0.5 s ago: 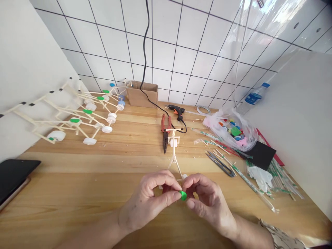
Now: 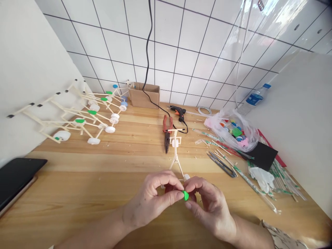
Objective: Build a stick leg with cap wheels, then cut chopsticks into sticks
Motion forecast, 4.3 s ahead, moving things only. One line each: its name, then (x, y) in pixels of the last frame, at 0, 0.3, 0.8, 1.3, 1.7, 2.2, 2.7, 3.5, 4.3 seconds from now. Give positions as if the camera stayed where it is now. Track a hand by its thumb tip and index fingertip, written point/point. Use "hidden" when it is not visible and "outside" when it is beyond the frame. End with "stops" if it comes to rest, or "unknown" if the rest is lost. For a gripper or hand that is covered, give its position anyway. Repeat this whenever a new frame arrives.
small green teardrop seat piece: (185, 195) (185, 193) (186, 167) (183, 158) (190, 158) (193, 165) stops
stick tricycle frame with white cap wheels: (176, 156) (176, 156) (176, 156) (176, 156) (176, 156) (176, 156) (176, 158) (181, 157) (184, 156)
left hand: (185, 193)/(186, 198) (184, 191)/(185, 195) (168, 158)/(168, 157) (168, 148)/(168, 150) (169, 158)/(167, 164) (163, 195)/(164, 176) (161, 189)/(165, 178) (176, 152)/(176, 155) (186, 152)/(183, 155)
right hand: (187, 203)/(187, 195) (186, 201)/(186, 194) (189, 173)/(189, 169) (187, 162)/(184, 159) (192, 163)/(191, 159) (196, 168)/(194, 165) stops

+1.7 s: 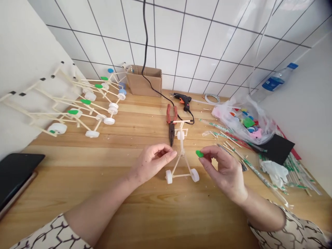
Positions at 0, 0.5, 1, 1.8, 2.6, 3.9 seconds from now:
small green teardrop seat piece: (199, 154) (202, 160) (202, 161) (204, 162) (205, 162) (203, 165)
stick tricycle frame with white cap wheels: (183, 151) (183, 151) (183, 153) (188, 151) (193, 152) (179, 162)
left hand: (175, 154)/(174, 159) (169, 191)/(171, 171) (167, 184)/(171, 173) (184, 147)/(182, 149) (195, 147)/(191, 150) (175, 160)/(174, 158)
right hand: (202, 159)/(201, 154) (206, 164)/(204, 161) (205, 165)/(202, 162) (207, 166)/(205, 163) (207, 166)/(205, 164) (205, 169)/(203, 166)

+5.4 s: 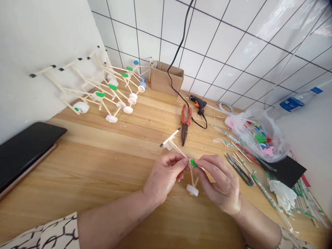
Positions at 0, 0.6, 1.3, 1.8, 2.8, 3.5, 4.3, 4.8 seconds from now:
right hand: (199, 167)/(194, 164) (198, 168)/(195, 166) (198, 170)/(194, 167) (199, 171)/(193, 169) (200, 170)/(196, 169) (200, 172)/(197, 170) (205, 164)/(202, 163) (194, 163)/(194, 167)

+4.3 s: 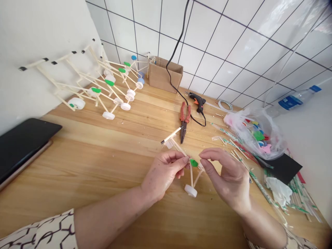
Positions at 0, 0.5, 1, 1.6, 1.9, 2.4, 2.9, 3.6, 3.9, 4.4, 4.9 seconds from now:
small green teardrop seat piece: (194, 163) (192, 164) (193, 164) (194, 164) (194, 165) (196, 170) (197, 173) (198, 176) (198, 176) (198, 176) (196, 174)
stick tricycle frame with white cap wheels: (189, 161) (190, 161) (190, 162) (190, 162) (190, 163) (193, 166) stops
left hand: (193, 157)/(192, 164) (195, 159)/(193, 167) (197, 160)/(193, 168) (194, 159)/(194, 166) (194, 159)/(192, 167) (201, 165)/(197, 172) (202, 170)/(195, 175) (202, 172)/(196, 178) (202, 170)/(196, 177) stops
right hand: (203, 161)/(200, 160) (193, 160)/(192, 164) (192, 159)/(194, 164) (200, 170)/(198, 167) (200, 169)/(198, 168) (201, 173)/(200, 173) (202, 177)/(202, 178) (203, 180)/(202, 179) (203, 181)/(202, 178) (204, 179)/(202, 180) (203, 190)/(197, 174)

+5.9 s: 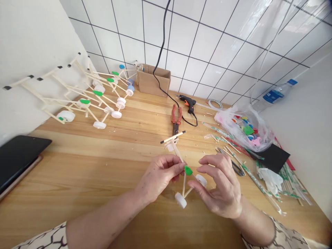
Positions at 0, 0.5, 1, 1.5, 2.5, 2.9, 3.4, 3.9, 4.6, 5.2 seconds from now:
small green teardrop seat piece: (188, 171) (190, 172) (189, 171) (188, 170) (190, 181) (191, 182) (191, 181) (188, 175) (188, 174) (188, 172)
stick tricycle frame with white cap wheels: (185, 167) (186, 168) (185, 166) (184, 166) (187, 174) (188, 175) (188, 174) (186, 169) stops
left hand: (191, 165)/(187, 173) (191, 167)/(187, 176) (188, 164)/(187, 172) (189, 164)/(186, 171) (194, 174)/(190, 180) (196, 176)/(190, 182) (196, 174)/(189, 182) (193, 169)/(186, 176) stops
right hand: (194, 180)/(198, 172) (191, 174)/(193, 173) (188, 176)/(193, 169) (193, 178)/(192, 170) (196, 181)/(195, 179) (196, 181)/(196, 181) (197, 182)/(196, 179) (192, 185)/(189, 176) (193, 184)/(191, 175) (193, 186)/(189, 178)

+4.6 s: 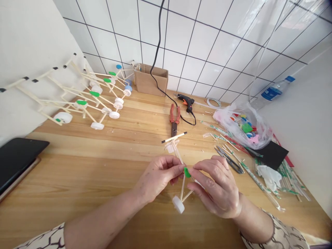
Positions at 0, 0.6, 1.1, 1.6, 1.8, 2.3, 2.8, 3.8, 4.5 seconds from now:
small green teardrop seat piece: (187, 173) (186, 171) (188, 174) (189, 178) (190, 178) (190, 178) (190, 179) (189, 177) (186, 169)
right hand: (192, 182)/(189, 173) (191, 184)/(187, 177) (195, 182)/(188, 171) (193, 185)/(185, 170) (191, 184)/(185, 172) (191, 184)/(184, 173) (190, 186)/(186, 175) (191, 187)/(186, 172) (198, 185)/(190, 168)

